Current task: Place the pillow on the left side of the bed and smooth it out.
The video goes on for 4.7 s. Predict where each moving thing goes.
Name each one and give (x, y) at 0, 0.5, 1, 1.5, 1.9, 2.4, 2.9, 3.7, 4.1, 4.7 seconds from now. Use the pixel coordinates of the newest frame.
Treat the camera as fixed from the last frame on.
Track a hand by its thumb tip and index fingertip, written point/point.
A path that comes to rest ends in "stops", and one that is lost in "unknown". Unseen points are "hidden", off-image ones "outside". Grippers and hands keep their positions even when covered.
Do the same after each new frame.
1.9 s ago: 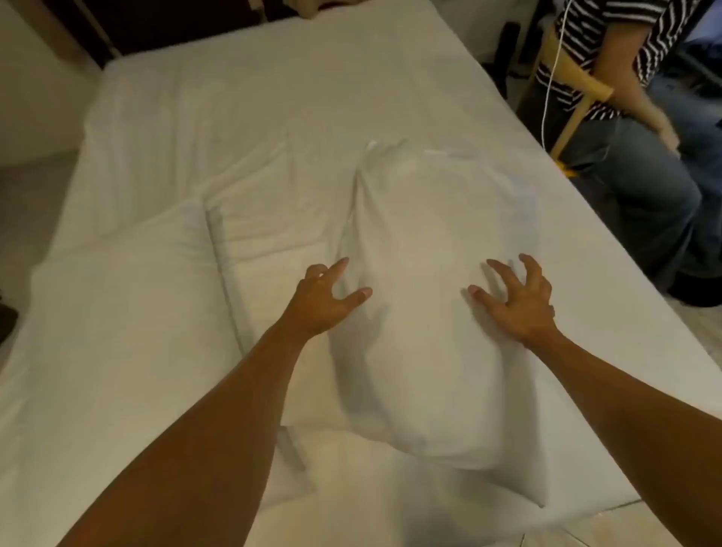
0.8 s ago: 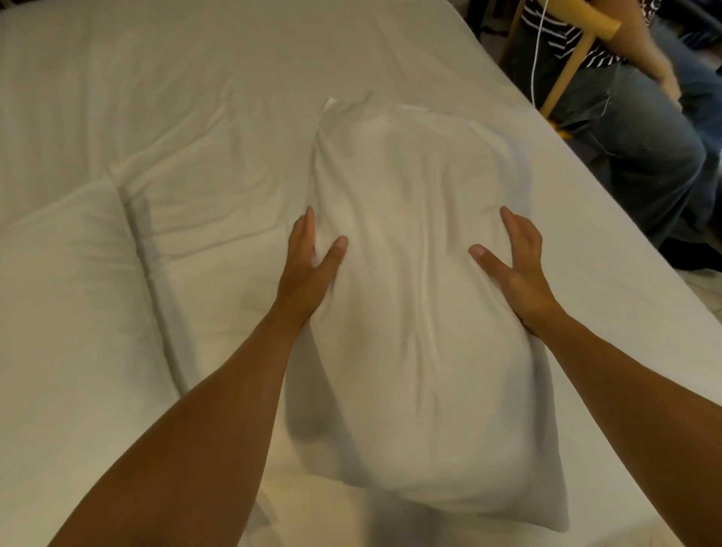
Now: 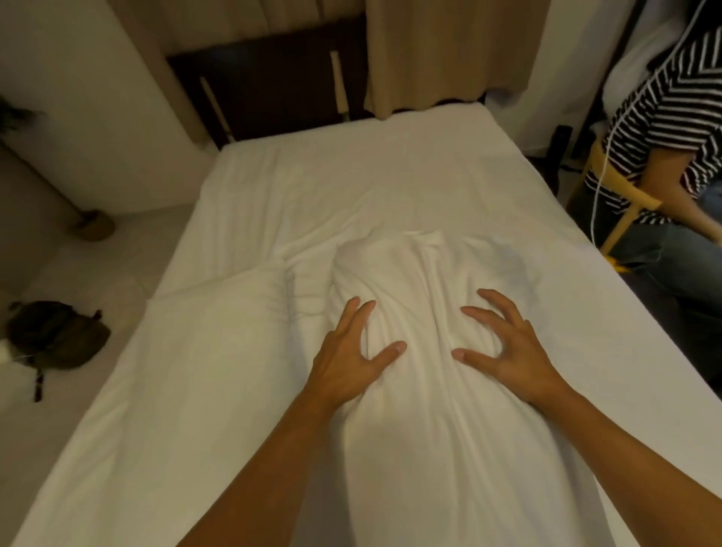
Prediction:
white pillow with loose case: (442, 395) (130, 440) hidden hidden hidden hidden outside outside outside outside
left hand: (402, 344)/(372, 298) (24, 423)/outside unknown
right hand: (456, 354)/(460, 310) (151, 373)/(151, 296) outside unknown

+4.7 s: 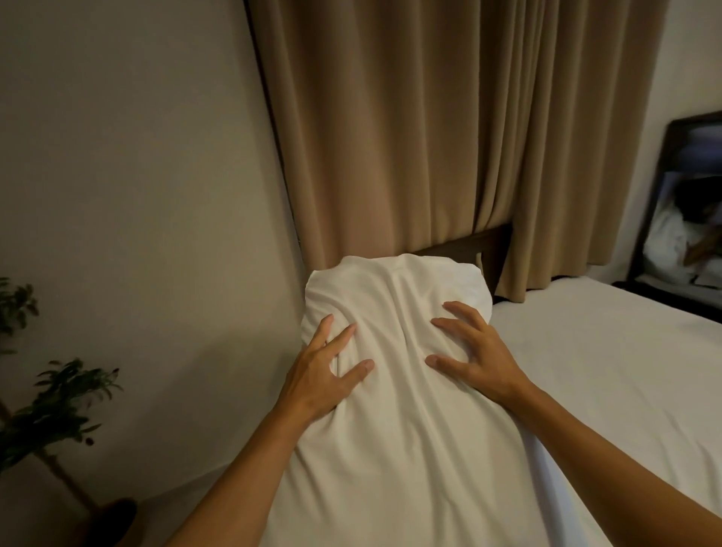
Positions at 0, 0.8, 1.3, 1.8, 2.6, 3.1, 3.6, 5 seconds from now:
white pillow with loose case: (404, 404) (439, 319) (459, 293) (473, 277) (506, 259) (564, 273) (569, 291) (567, 312)
left hand: (371, 361)/(356, 322) (420, 280)/(422, 262) (446, 260)/(450, 245) (464, 244)/(473, 234) (499, 227)/(505, 217) (557, 250)/(561, 243) (561, 270)/(565, 264) (556, 288)/(556, 281)
right hand: (431, 355)/(429, 320) (455, 287)/(469, 273) (476, 265)/(490, 256) (487, 250)/(506, 245) (523, 234)/(540, 228) (581, 256)/(594, 253) (584, 275)/(596, 273) (587, 297)/(599, 298)

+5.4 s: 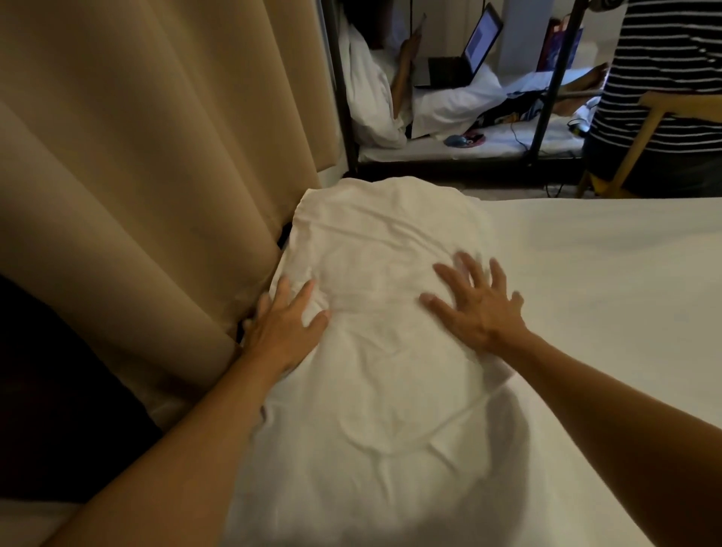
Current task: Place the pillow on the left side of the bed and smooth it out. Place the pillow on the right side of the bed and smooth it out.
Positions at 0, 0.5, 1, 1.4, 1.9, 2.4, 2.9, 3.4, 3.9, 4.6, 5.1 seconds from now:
left hand: (328, 309)/(311, 279) (318, 313)/(306, 287) (354, 371)/(349, 325) (297, 374)/(265, 343) (270, 365)/(243, 344) (339, 339)/(337, 304) (321, 409)/(310, 361) (190, 518)/(172, 384) unknown
right hand: (426, 294)/(438, 262) (447, 298)/(454, 271) (430, 366)/(432, 324) (466, 372)/(481, 330) (418, 399)/(439, 348) (403, 337)/(412, 302) (409, 418)/(418, 367) (408, 502)/(439, 377) unknown

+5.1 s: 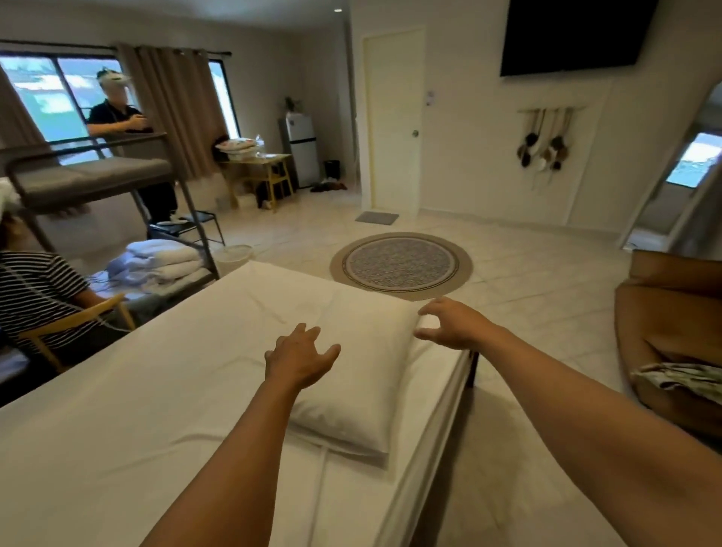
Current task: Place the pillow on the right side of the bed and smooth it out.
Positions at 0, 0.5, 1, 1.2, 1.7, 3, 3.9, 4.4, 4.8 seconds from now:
smooth white pillow: (352, 367) (352, 367) (352, 367) (352, 367) (352, 367) (352, 367) (352, 367) (352, 367) (359, 342)
left hand: (340, 345)/(318, 325) (453, 271)/(434, 263) (500, 221)/(481, 220) (506, 207)/(485, 208) (479, 193)/(463, 196) (398, 202)/(385, 208) (386, 263)/(389, 280) (373, 307)/(376, 320) (373, 322)/(381, 338)
right hand: (414, 334)/(419, 313) (511, 270)/(515, 258) (558, 220)/(563, 212) (559, 206)/(561, 199) (521, 187)/(517, 182) (406, 190)/(392, 190) (357, 252)/(342, 265) (341, 304)/(327, 315) (340, 310)/(321, 324)

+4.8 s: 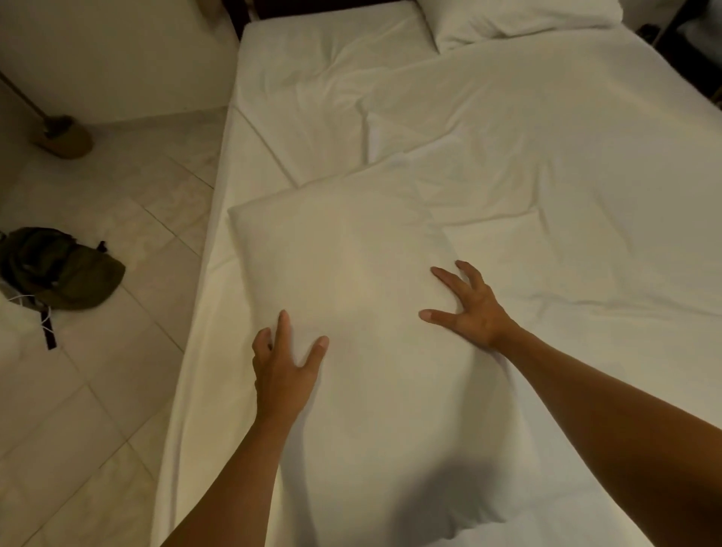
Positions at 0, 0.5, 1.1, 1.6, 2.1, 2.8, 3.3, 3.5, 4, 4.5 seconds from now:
smooth white pillow: (378, 355) (382, 354) (333, 343) hidden hidden hidden outside outside outside outside
left hand: (322, 338)/(282, 311) (303, 323)/(265, 302) (270, 274)/(224, 205) unknown
right hand: (422, 313)/(433, 269) (422, 303)/(434, 260) (377, 273)/(385, 220) unknown

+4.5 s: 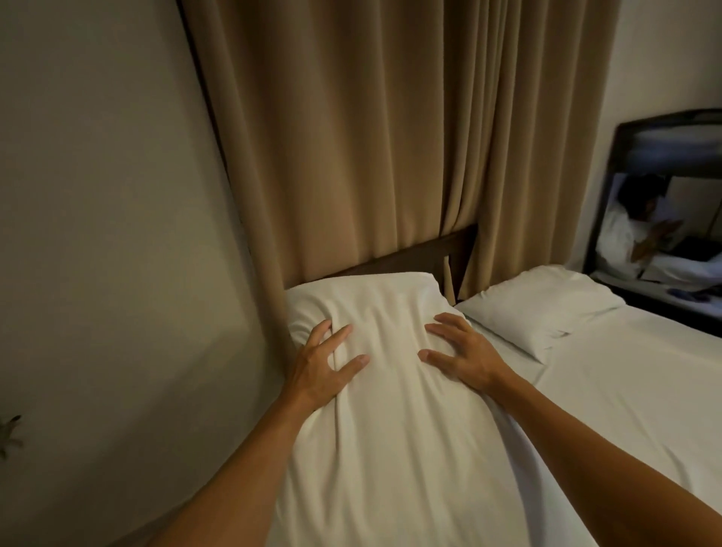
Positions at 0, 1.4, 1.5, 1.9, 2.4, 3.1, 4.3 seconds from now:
smooth white pillow: (395, 408) (426, 347) (424, 347) (423, 358) (423, 373) stops
left hand: (367, 357)/(350, 326) (411, 302)/(421, 294) (411, 307)/(420, 297) (411, 322)/(419, 314) (412, 336)/(421, 327) (441, 324)/(450, 319) (398, 352)/(408, 344)
right hand: (423, 350)/(424, 328) (437, 313)/(452, 315) (434, 316)/(449, 317) (430, 331)/(445, 331) (430, 347)/(445, 350) (449, 331)/(465, 332) (409, 357)/(425, 353)

